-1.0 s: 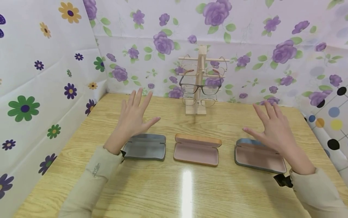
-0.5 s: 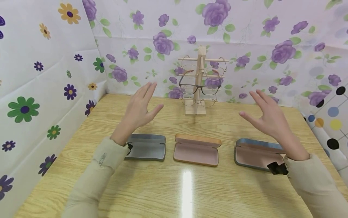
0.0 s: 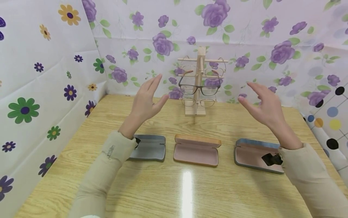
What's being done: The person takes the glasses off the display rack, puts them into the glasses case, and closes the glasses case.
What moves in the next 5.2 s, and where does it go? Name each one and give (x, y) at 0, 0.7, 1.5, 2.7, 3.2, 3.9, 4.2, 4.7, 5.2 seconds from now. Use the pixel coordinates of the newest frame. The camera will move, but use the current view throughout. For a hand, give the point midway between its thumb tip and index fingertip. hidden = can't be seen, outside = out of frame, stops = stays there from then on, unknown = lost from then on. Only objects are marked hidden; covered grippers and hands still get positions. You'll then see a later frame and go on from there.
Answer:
thin gold wire-frame glasses: (202, 73) (202, 73) (202, 73) (203, 71) (203, 72) (205, 73) (207, 74) (207, 79) (206, 87)
left hand: (163, 86) (170, 75) (178, 69) (180, 69) (179, 70) (180, 73) (181, 74) (180, 78) (178, 84)
right hand: (238, 90) (232, 78) (222, 70) (219, 68) (221, 71) (225, 73) (226, 75) (228, 81) (228, 89)

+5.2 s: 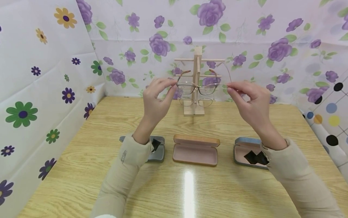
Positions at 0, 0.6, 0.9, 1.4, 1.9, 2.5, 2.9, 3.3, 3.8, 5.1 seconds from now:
thin gold wire-frame glasses: (202, 87) (203, 95) (203, 100) (203, 109) (202, 116) (200, 124) (198, 128) (197, 132) (197, 134) (197, 136)
left hand: (174, 85) (174, 93) (173, 98) (174, 105) (173, 111) (172, 119) (172, 118) (174, 118) (176, 120) (179, 123)
right hand: (224, 88) (225, 96) (226, 102) (227, 110) (225, 118) (223, 125) (221, 128) (218, 130) (217, 133) (216, 132)

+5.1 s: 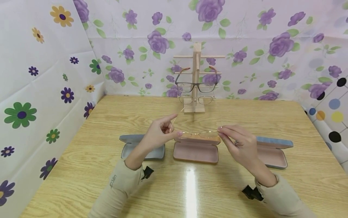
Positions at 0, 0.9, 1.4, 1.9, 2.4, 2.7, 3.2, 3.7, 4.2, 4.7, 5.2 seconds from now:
left hand: (178, 122) (180, 125) (181, 127) (182, 128) (182, 129) (183, 130) (183, 133) (181, 131) (177, 129) stops

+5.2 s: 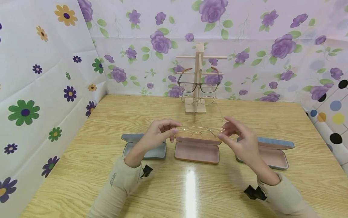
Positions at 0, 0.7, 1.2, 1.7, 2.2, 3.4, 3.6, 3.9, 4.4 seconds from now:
right hand: (218, 127) (216, 123) (215, 123) (215, 122) (214, 122) (211, 123) stops

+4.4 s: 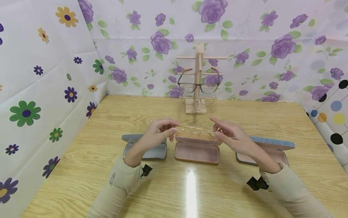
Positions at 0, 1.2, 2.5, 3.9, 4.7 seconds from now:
thin gold wire-frame glasses: (196, 133) (196, 134) (196, 133) (196, 133) (188, 139)
left hand: (177, 127) (177, 128) (178, 129) (175, 130) (164, 138)
right hand: (209, 125) (207, 128) (207, 131) (213, 135) (206, 139)

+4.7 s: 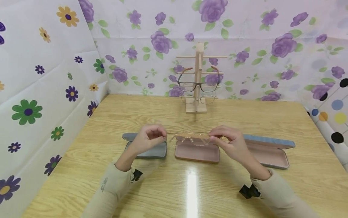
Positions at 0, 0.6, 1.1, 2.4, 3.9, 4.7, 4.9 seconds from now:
thin gold wire-frame glasses: (188, 137) (180, 141) (175, 144) (160, 146) (147, 148) stops
left hand: (164, 137) (159, 140) (154, 143) (143, 145) (131, 147) (129, 146) (129, 146)
right hand: (206, 138) (198, 142) (192, 145) (177, 147) (163, 148) stops

